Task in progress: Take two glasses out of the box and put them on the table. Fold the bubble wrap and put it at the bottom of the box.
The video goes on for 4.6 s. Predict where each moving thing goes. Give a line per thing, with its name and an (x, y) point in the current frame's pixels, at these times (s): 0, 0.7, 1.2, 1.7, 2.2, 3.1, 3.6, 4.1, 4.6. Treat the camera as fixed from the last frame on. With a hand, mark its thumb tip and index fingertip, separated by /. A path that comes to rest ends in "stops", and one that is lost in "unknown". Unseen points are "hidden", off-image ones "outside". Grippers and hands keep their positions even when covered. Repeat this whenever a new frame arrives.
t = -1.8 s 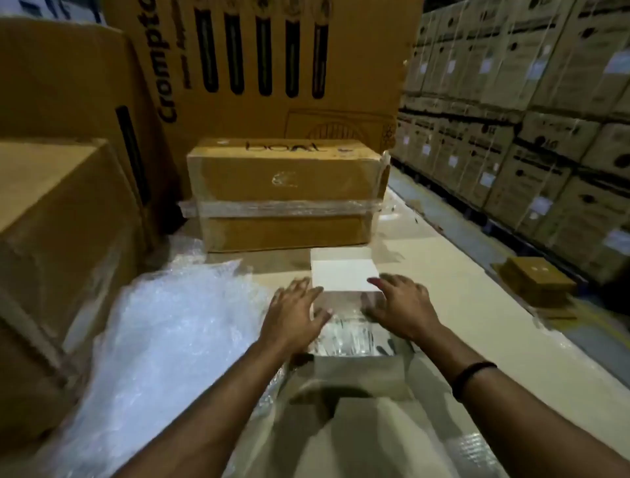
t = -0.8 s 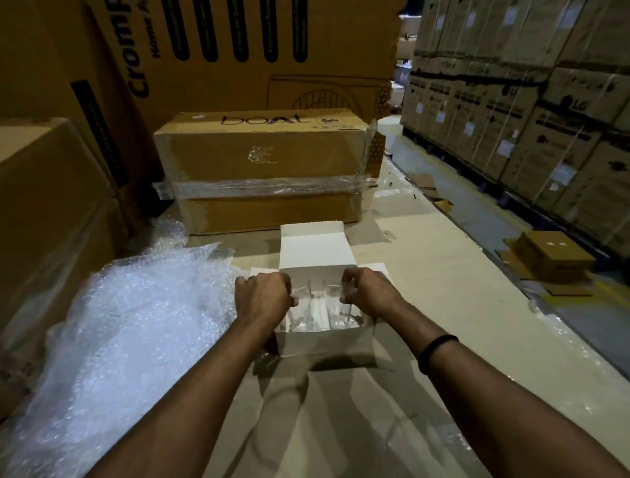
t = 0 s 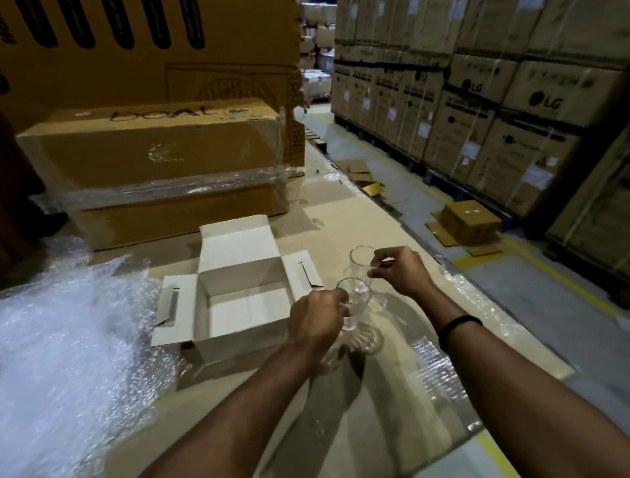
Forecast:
bubble wrap sheet: (64, 365) (64, 365) (64, 365) (64, 365) (32, 387) (166, 317) (245, 352) (270, 409) (243, 424)
left hand: (349, 297)/(349, 290) (301, 304)/(304, 286) (208, 340)/(204, 334) (114, 378)/(100, 367) (42, 379)/(49, 370) (140, 415)/(137, 368) (167, 448)/(189, 391) (199, 457)/(194, 425) (280, 412)/(266, 368)
right hand: (368, 278)/(374, 272) (354, 255)/(352, 238) (262, 310)/(269, 292) (200, 378)/(203, 360) (194, 373)/(203, 381) (227, 267)/(223, 263) (305, 321)/(301, 294) (347, 406)/(349, 382) (373, 370)/(366, 339)

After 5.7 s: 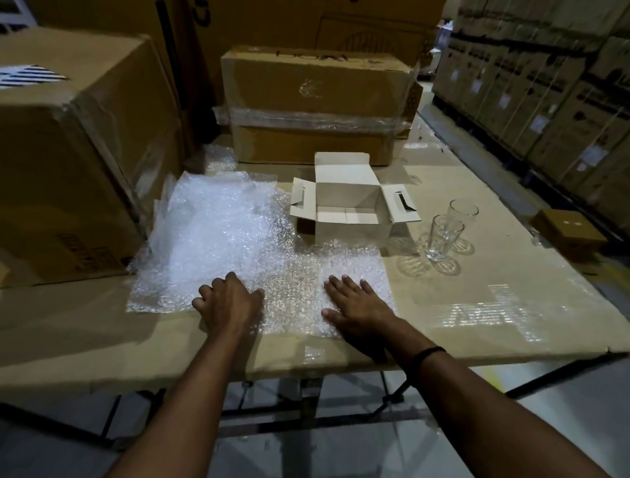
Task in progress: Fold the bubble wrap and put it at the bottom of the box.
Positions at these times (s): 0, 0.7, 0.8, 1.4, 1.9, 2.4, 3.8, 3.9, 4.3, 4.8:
bubble wrap sheet: (310, 291) (335, 290) (340, 290) (354, 292) (353, 268) (355, 209) (350, 213) (348, 215) (352, 215) (348, 219)
left hand: (258, 291)/(236, 286) (302, 235)/(309, 242) (298, 223)/(306, 223) (313, 281)/(336, 259) (327, 252)/(324, 249) (319, 201)/(305, 181) (335, 214)/(330, 206) (338, 219)/(328, 207) (335, 219)/(327, 203) (344, 225)/(330, 217)
right hand: (324, 308)/(326, 278) (281, 299)/(303, 291) (314, 280)/(320, 291) (362, 310)/(378, 270) (380, 300)/(373, 292) (396, 212)/(422, 195) (365, 224)/(355, 199) (355, 222)/(349, 197) (370, 224)/(370, 206) (352, 228)/(350, 211)

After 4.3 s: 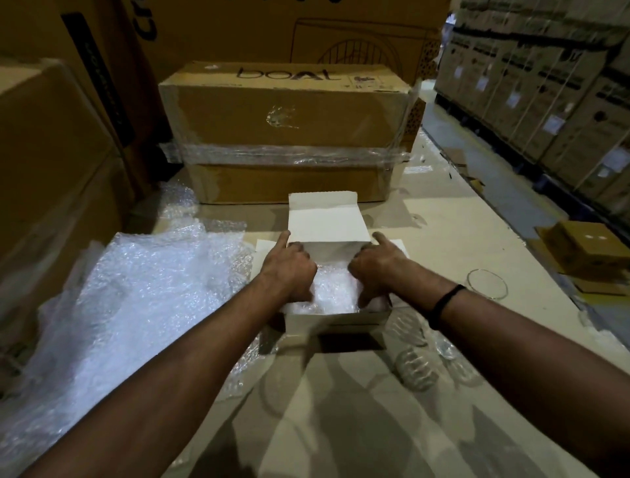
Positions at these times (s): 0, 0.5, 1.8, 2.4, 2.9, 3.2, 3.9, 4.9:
bubble wrap sheet: hidden (155, 330) (155, 330) (155, 330) (162, 331) (146, 359) (309, 407) (346, 409)
left hand: (312, 297)/(302, 271) (324, 304)/(307, 288) (167, 351)/(167, 336) (174, 356)/(161, 326) (169, 379)/(151, 355) (138, 378)/(137, 355) (213, 361)/(217, 380) (271, 424)/(239, 398)
right hand: (358, 304)/(359, 273) (335, 307)/(333, 278) (247, 390)/(261, 343) (223, 341)/(240, 341) (227, 344)/(239, 338) (245, 331)/(246, 340) (400, 410)/(407, 420) (401, 444)/(379, 391)

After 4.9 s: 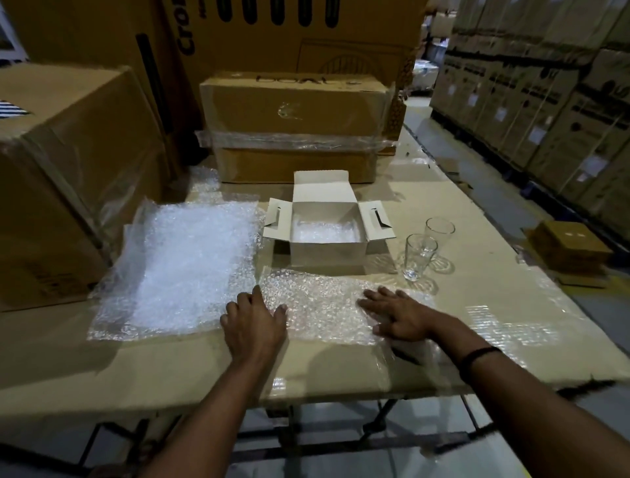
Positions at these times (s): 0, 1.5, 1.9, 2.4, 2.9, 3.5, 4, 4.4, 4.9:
bubble wrap sheet: (335, 306) (400, 307) (399, 314) (369, 286) (327, 231) (326, 222) (324, 224) (323, 233) (324, 234)
left hand: (281, 311)/(258, 296) (355, 300)/(353, 292) (371, 292)/(353, 292) (334, 267)/(325, 268) (290, 221)/(288, 207) (297, 214)/(299, 197) (309, 225)/(307, 211) (314, 233)/(307, 220) (309, 235)/(302, 222)
right hand: (373, 328)/(359, 297) (425, 292)/(434, 294) (421, 308)/(442, 309) (398, 293)/(418, 288) (360, 249)/(356, 228) (362, 207)/(356, 198) (343, 226)/(337, 202) (340, 242)/(332, 220) (348, 243)/(346, 223)

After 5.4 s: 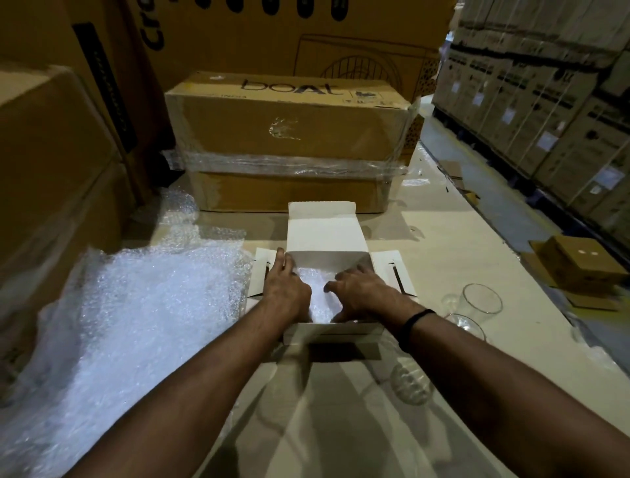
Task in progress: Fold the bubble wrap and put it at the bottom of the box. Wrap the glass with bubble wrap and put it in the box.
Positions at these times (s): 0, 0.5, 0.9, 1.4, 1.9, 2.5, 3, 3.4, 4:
small white cardboard box: (331, 297) (331, 297) (329, 296) (317, 302) (324, 300) stops
clear drinking glass: (455, 337) (455, 337) (455, 337) (455, 337) (452, 343) (337, 348) (299, 353) stops
clear drinking glass: (476, 309) (476, 309) (476, 309) (476, 309) (473, 310) (413, 337) (357, 346) stops
left hand: (314, 315)/(295, 293) (302, 314)/(288, 297) (293, 329)/(285, 332) (283, 327)/(289, 321) (460, 379)/(451, 324) (345, 371)/(337, 358) (304, 376)/(293, 335) (195, 398)/(191, 382) (167, 412)/(172, 405)
right hand: (328, 321)/(325, 287) (362, 309)/(364, 299) (340, 327)/(343, 311) (344, 313)/(347, 292) (480, 323)/(483, 302) (423, 352)/(428, 350) (361, 362)/(365, 352) (269, 439)/(270, 411) (207, 364)/(216, 370)

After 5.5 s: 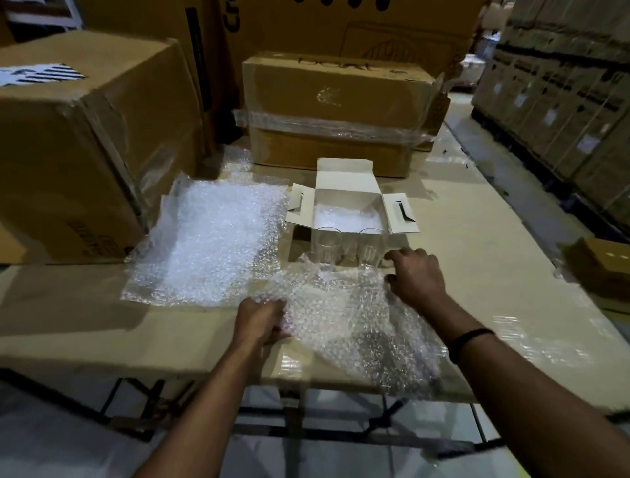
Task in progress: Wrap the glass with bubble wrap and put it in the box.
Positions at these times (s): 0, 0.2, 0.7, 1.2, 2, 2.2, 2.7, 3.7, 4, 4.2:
bubble wrap sheet: (346, 323) (345, 320) (383, 329) (407, 321) (383, 330) (370, 319) (380, 317) (364, 262) (353, 229) (332, 230)
left hand: (285, 305)/(283, 306) (276, 301)/(285, 298) (329, 346)/(345, 315) (368, 350)/(384, 320) (348, 310)/(362, 303) (353, 318)/(345, 284) (374, 333)/(366, 338) (339, 265)/(324, 248) (326, 283)/(317, 259) (323, 283)/(319, 260)
right hand: (387, 278)/(388, 258) (362, 315)/(368, 287) (382, 265)/(377, 274) (428, 282)/(436, 267) (410, 299)/(380, 263) (401, 285)/(394, 279) (412, 308)/(395, 303) (375, 265)/(376, 259) (358, 244)/(358, 237) (335, 242)/(337, 244)

